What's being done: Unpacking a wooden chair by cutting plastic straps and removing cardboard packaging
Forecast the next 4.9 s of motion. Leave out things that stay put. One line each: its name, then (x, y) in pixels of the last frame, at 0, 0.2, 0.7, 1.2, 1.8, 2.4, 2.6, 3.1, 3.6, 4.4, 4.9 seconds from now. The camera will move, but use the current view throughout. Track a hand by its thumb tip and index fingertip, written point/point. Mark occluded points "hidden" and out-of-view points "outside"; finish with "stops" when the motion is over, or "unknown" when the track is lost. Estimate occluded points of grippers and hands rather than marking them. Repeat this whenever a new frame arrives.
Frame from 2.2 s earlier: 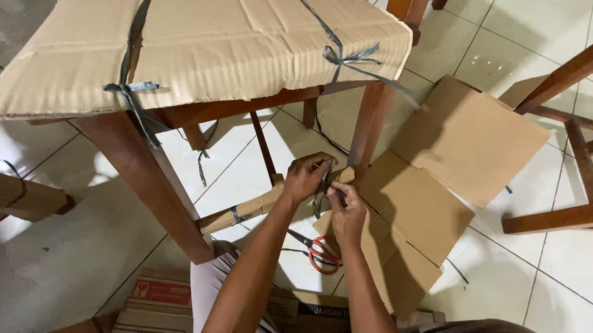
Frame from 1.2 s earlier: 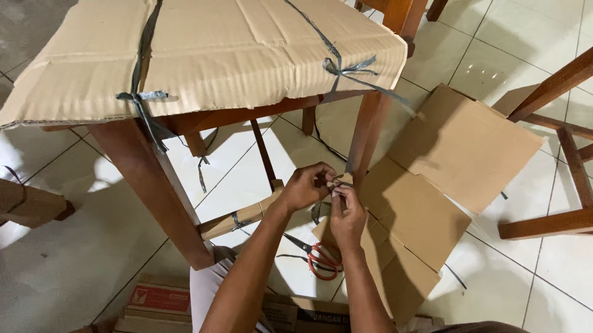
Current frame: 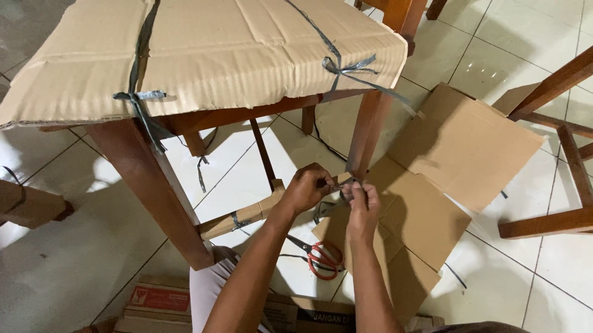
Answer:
dark gray plastic strap: (337, 190) (337, 191) (335, 191) (332, 194) (329, 196) (329, 195) (329, 194) (325, 200) stops
right hand: (356, 184)/(355, 189) (361, 186)/(360, 190) (347, 199)/(346, 194) (337, 191)/(338, 190) (340, 193)/(339, 191) (335, 188)/(336, 188) (334, 191)/(333, 187) (332, 191)/(330, 189) (336, 189)/(330, 187) (335, 203)/(332, 199) (334, 206)/(331, 202)

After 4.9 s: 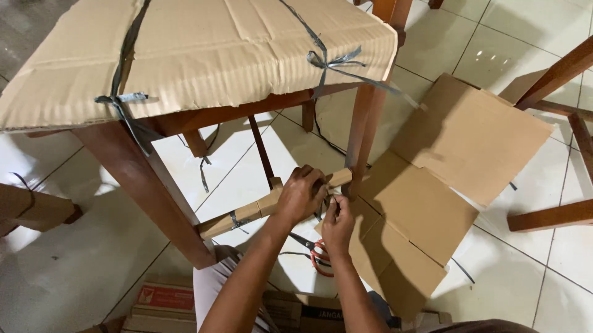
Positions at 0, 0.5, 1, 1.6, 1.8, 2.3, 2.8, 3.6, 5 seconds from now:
red-handled scissors: (316, 251) (316, 251) (316, 251) (316, 251) (316, 251) (317, 255) (318, 259) (326, 241) (317, 257)
dark gray plastic strap: (328, 196) (325, 198) (323, 203) (323, 212) (326, 211) (322, 206) (318, 205) (318, 201) (319, 209)
left hand: (325, 187)/(324, 183) (323, 183)/(319, 181) (325, 186)/(320, 183) (324, 207)/(322, 203) (325, 204)/(325, 202) (316, 206)/(315, 204) (314, 204)/(316, 203) (309, 199)/(312, 202) (313, 212)/(313, 216)
right hand: (334, 201)/(330, 198) (329, 206)/(326, 197) (326, 217)/(320, 209) (325, 219)/(318, 214) (325, 222)/(324, 216) (314, 264)/(321, 244) (317, 249)/(320, 254) (335, 243)/(331, 234) (314, 248)/(318, 245)

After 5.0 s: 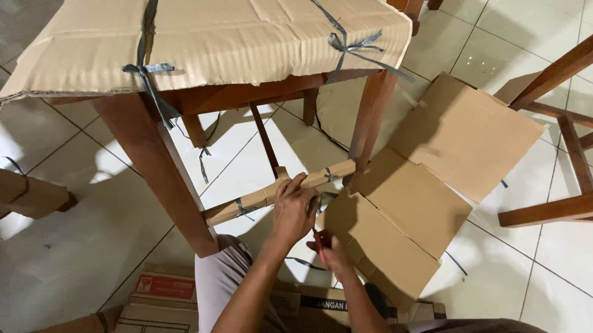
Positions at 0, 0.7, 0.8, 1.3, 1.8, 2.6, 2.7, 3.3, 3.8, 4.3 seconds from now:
dark gray plastic strap: (322, 196) (323, 199) (324, 200) (327, 195) (316, 190) (310, 182) (309, 182) (307, 181) (309, 181) (310, 177)
left hand: (316, 199)/(316, 202) (324, 206)/(321, 206) (322, 202)/(320, 203) (287, 211)/(272, 175) (269, 199)/(269, 198) (274, 201)/(272, 193) (278, 209)/(273, 188) (205, 223)/(189, 217) (207, 224)/(185, 221) (210, 222)/(188, 217)
right hand: (312, 238)/(316, 235) (330, 206)/(324, 200) (327, 207)/(315, 200) (318, 196)/(318, 198) (298, 191)/(300, 195) (294, 177)/(295, 186) (294, 179)/(294, 186) (295, 180)/(293, 187) (296, 180)/(300, 190) (298, 177)/(299, 183)

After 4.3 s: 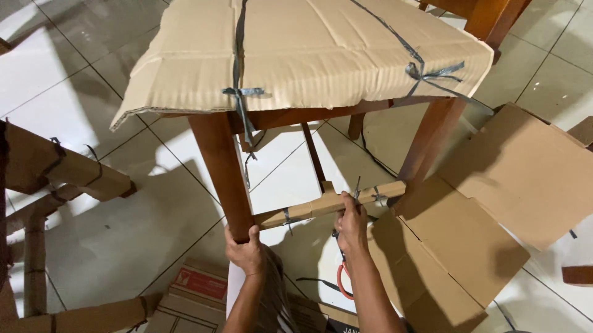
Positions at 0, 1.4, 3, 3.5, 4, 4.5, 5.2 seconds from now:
wooden chair with cardboard-wrapped seat: (326, 72) (357, 110) (386, 127) stops
red-handled scissors: (343, 268) (343, 268) (343, 268) (343, 268) (372, 295) (360, 256) (353, 246)
plain brown cardboard piece: (448, 254) (448, 254) (441, 257) (423, 242) (381, 232) (386, 218) (382, 212)
cardboard piece with blue printing: (525, 176) (525, 176) (518, 183) (502, 181) (507, 211) (538, 194) (542, 182)
dark gray plastic strap: (356, 197) (341, 230) (398, 276) (375, 258) (337, 233) (320, 228) (315, 236)
left hand: (255, 228)/(233, 220) (303, 230)/(294, 221) (378, 257)/(370, 251) (370, 247)/(374, 239) (314, 225)/(317, 220) (307, 224)/(306, 220) (287, 223)/(289, 215)
right hand: (344, 195)/(343, 202) (356, 212)/(346, 212) (460, 312)/(450, 311) (394, 307)/(392, 306) (361, 275)/(366, 276) (339, 244)/(340, 244) (339, 227)/(335, 226)

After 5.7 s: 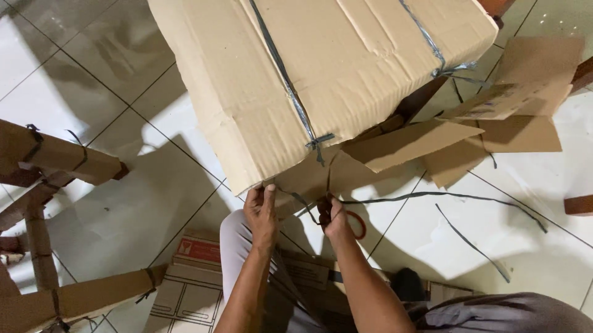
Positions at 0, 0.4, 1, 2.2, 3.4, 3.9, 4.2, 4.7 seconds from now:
red-handled scissors: (334, 209) (334, 210) (342, 212) (341, 206) (348, 204) (349, 205) (346, 209) (352, 201)
plain brown cardboard piece: (352, 166) (353, 167) (355, 180) (438, 213) (433, 219) (429, 220) (430, 222) (432, 216)
cardboard piece with blue printing: (514, 102) (524, 100) (518, 116) (562, 163) stops
dark gray plastic strap: (302, 202) (299, 201) (301, 204) (394, 197) (392, 183) (391, 191) stops
left hand: (269, 189)/(269, 184) (265, 183)/(265, 177) (274, 187)/(275, 184) (356, 201)/(359, 208) (368, 227)/(366, 223) (355, 216)/(351, 213) (343, 212)/(317, 203) (345, 213)/(319, 200)
right hand: (326, 190)/(320, 193) (325, 188)/(321, 191) (335, 197)/(330, 199) (395, 220)/(395, 219) (367, 197)/(348, 196) (397, 211)/(368, 205) (380, 213)/(372, 212) (379, 211)/(379, 214)

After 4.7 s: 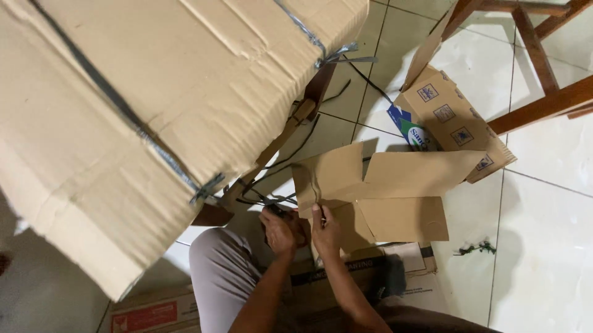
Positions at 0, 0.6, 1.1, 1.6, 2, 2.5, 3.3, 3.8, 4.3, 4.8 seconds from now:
red-handled scissors: (283, 219) (281, 242) (284, 254) (323, 273) (363, 274) (389, 264) (375, 258) (372, 267) (369, 264) (374, 270)
plain brown cardboard piece: (366, 196) (374, 208) (382, 237) (382, 237) (382, 237) (372, 207) (361, 177) (371, 190) (364, 188) (364, 191)
dark gray plastic strap: (316, 190) (279, 247) outside outside outside (284, 282) (289, 273) stops
left hand: (289, 215)/(259, 211) (296, 245)/(274, 238) (293, 250)/(291, 247) (333, 250)/(326, 235) (378, 242)/(345, 220) (313, 211)/(294, 200) (286, 192)/(288, 190) (300, 188)/(297, 183) (294, 193)/(290, 187) (296, 195)/(293, 194)
right hand: (317, 208)/(320, 208) (305, 231)/(304, 223) (323, 268)/(332, 242) (343, 275)/(341, 264) (360, 283)/(365, 250) (382, 266)/(383, 253) (370, 266)/(368, 256) (368, 272)/(367, 259) (360, 266)/(358, 256) (365, 267)/(366, 274)

